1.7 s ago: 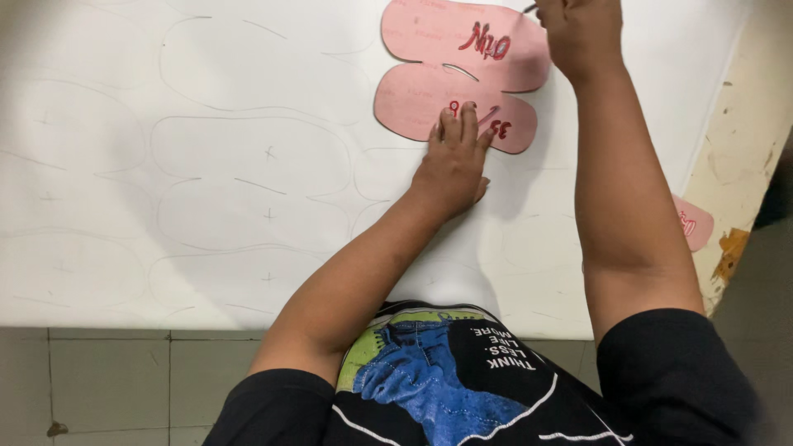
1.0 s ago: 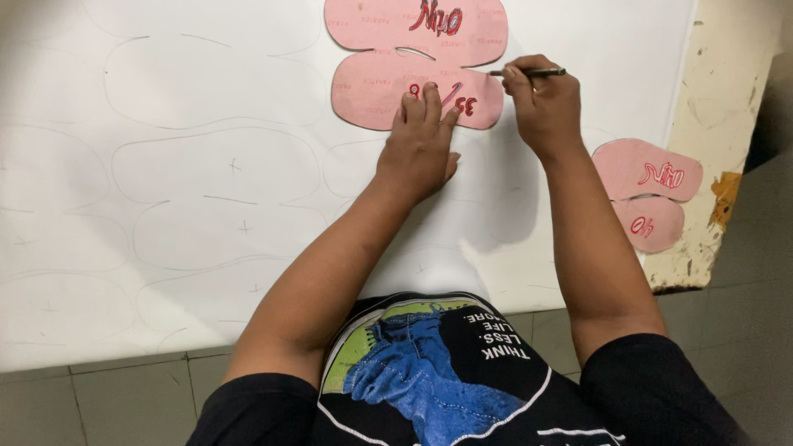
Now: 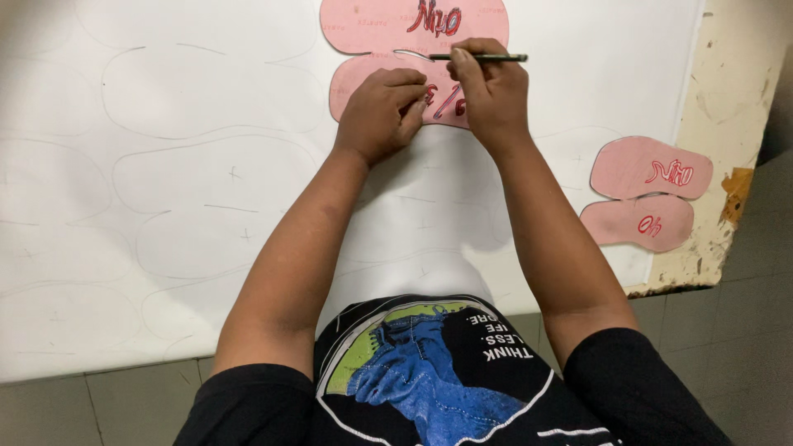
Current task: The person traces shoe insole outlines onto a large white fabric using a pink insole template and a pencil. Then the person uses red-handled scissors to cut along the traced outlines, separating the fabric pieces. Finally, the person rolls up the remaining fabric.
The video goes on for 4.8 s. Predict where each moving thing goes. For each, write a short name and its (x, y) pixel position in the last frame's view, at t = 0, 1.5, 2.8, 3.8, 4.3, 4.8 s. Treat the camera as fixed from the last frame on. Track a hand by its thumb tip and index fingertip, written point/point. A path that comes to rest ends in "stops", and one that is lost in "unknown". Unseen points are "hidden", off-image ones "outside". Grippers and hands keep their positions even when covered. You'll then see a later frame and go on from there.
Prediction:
pink insole template marked 39/38: (414, 56) (428, 64) (494, 59) (577, 52) (582, 53) (579, 59)
pink insole template marked 40: (647, 195) (659, 202) (738, 117) stops
dark green pencil: (478, 57) (701, 238) (688, 175) (680, 85) (695, 80) (675, 89)
left hand: (422, 103)/(428, 94) (431, 101)/(438, 99) (451, 103)/(450, 70) (507, 124)/(510, 102) (509, 125)/(511, 104) (509, 124)/(491, 101)
right hand: (461, 55)/(457, 53) (661, 237)/(701, 233) (666, 177)/(662, 187) (646, 94)/(645, 99) (645, 93)/(658, 95) (631, 106)/(647, 97)

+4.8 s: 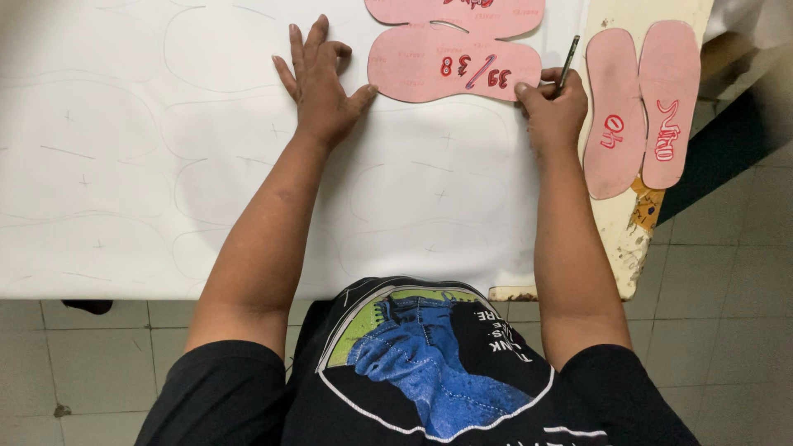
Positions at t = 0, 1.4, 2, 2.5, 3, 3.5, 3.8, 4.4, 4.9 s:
dark green pencil: (565, 68) (551, 70) (549, 70) (542, 62) (407, 59) (350, 15) outside outside outside
left hand: (374, 92)/(350, 64) (374, 84)/(355, 51) (373, 83)/(368, 59) (454, 121)/(451, 89) (481, 131)/(484, 95) (472, 106)/(466, 79) (466, 141)/(458, 71) (465, 138)/(469, 82) (467, 140)/(464, 81)
right hand: (519, 85)/(540, 77) (515, 88)/(536, 83) (513, 89)/(535, 84) (513, 93)/(541, 89) (394, 84)/(404, 83) (341, 42)/(349, 38) outside outside outside

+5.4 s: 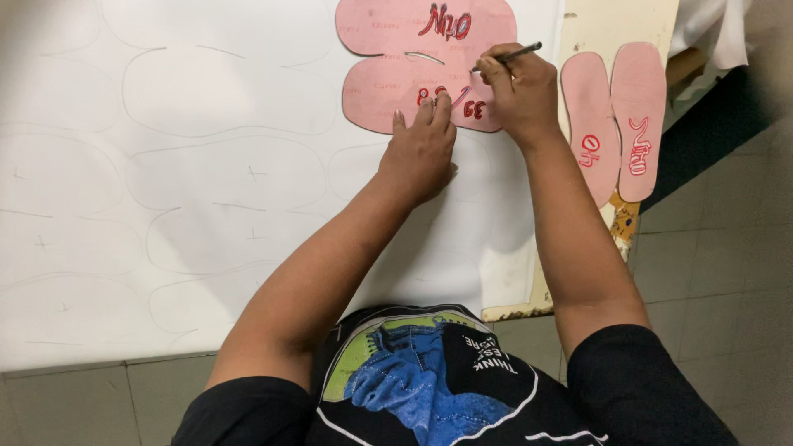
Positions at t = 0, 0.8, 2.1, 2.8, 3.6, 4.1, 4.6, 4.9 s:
pink insole template marked 39/38: (426, 59) (426, 59) (426, 59) (407, 84) (295, 117) (269, 105) stops
dark green pencil: (506, 57) (439, 119) (545, 65) (541, 102) (536, 117) (531, 129) (478, 105) (484, 87)
left hand: (453, 171)/(443, 120) (438, 56)/(440, 97) (419, 112)/(426, 105) (343, 136)/(334, 122) (256, 187)/(230, 176) (245, 185)/(219, 182) stops
right hand: (491, 59)/(491, 61) (420, 126)/(420, 124) (526, 60)/(511, 76) (529, 105)/(512, 109) (542, 101)/(508, 125) (496, 122)/(500, 115) (446, 104)/(445, 94) (448, 93)/(451, 89)

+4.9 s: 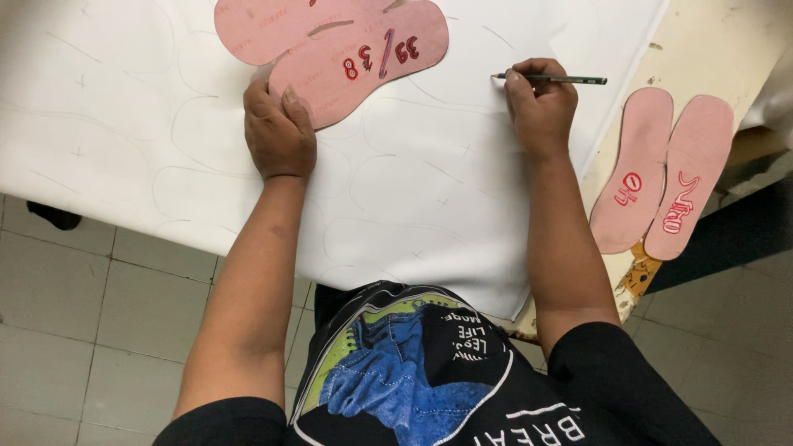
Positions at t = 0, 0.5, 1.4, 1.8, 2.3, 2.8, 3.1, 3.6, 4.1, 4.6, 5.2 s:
pink insole template marked 39/38: (332, 30) (333, 28) (335, 28) (321, 23) (194, 69) (30, 38) (41, 13) (64, 20) stops
dark green pencil: (549, 78) (537, 73) (576, 13) (546, 89) (517, 111) (344, 70) (338, 30) (339, 26) outside outside outside
left hand: (291, 93)/(266, 83) (290, 93)/(267, 83) (291, 93)/(270, 82) (279, 90)/(264, 84) (148, 124)/(146, 126) outside outside outside outside outside outside
right hand: (511, 73)/(516, 71) (506, 69)/(509, 68) (545, 0)/outside (515, 78)/(513, 79) (490, 93)/(487, 97) (320, 47)/(323, 38) (312, 3)/outside (318, 9)/(322, 4) outside outside outside

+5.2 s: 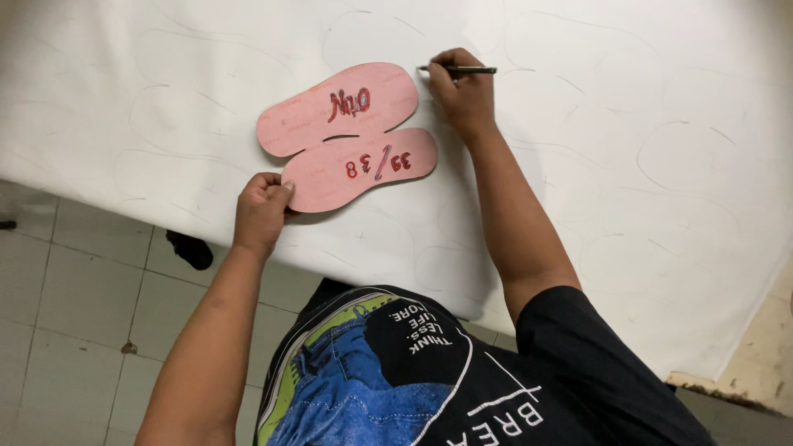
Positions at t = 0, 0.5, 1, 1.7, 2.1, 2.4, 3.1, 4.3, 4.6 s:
pink insole template marked 39/38: (346, 138) (339, 140) (334, 136) (111, 78) (62, 69) stops
dark green pencil: (457, 69) (469, 39) outside (346, 51) (264, 1) outside outside outside outside
left hand: (291, 183)/(290, 184) (284, 186)/(282, 184) (280, 183)/(280, 183) (103, 152)/(106, 153) (53, 139)/(62, 144) (52, 144)/(61, 151) stops
right hand: (431, 61)/(433, 59) (443, 33)/(444, 38) outside (313, 42)/(315, 33) outside outside outside outside outside

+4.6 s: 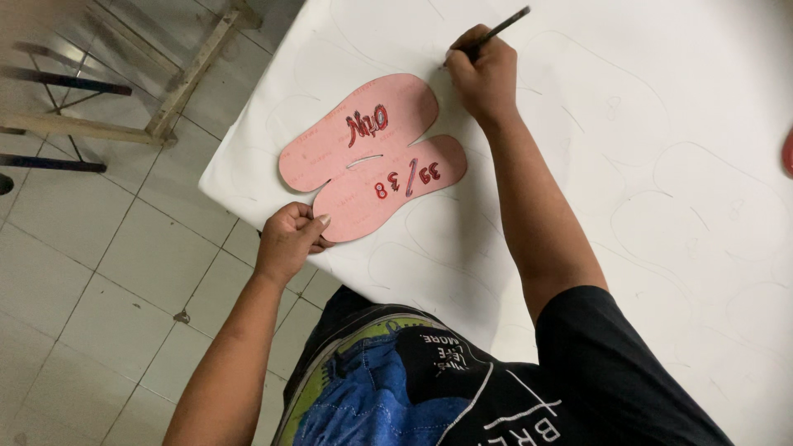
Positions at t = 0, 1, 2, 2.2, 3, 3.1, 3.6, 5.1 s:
pink insole template marked 39/38: (370, 159) (363, 151) (530, 171) (583, 163) (583, 163) (583, 163) hidden hidden
dark green pencil: (487, 36) (560, 32) (568, 287) (640, 261) (668, 168) (668, 168) hidden hidden
red-handled scissors: (788, 146) (788, 146) (788, 146) (788, 146) (721, 194) (719, 224) outside outside
left hand: (326, 217)/(321, 219) (318, 209)/(314, 211) (486, 218)/(478, 205) (518, 231)/(507, 195) (484, 247)/(476, 226) (485, 246)/(479, 229) (509, 287)/(511, 260) (628, 431)/(637, 403)
right hand: (454, 39)/(455, 38) (529, 24)/(514, 46) (555, 294)/(576, 279) (623, 270)/(642, 258) (736, 205)/(716, 216) (712, 250)/(700, 247) outside outside

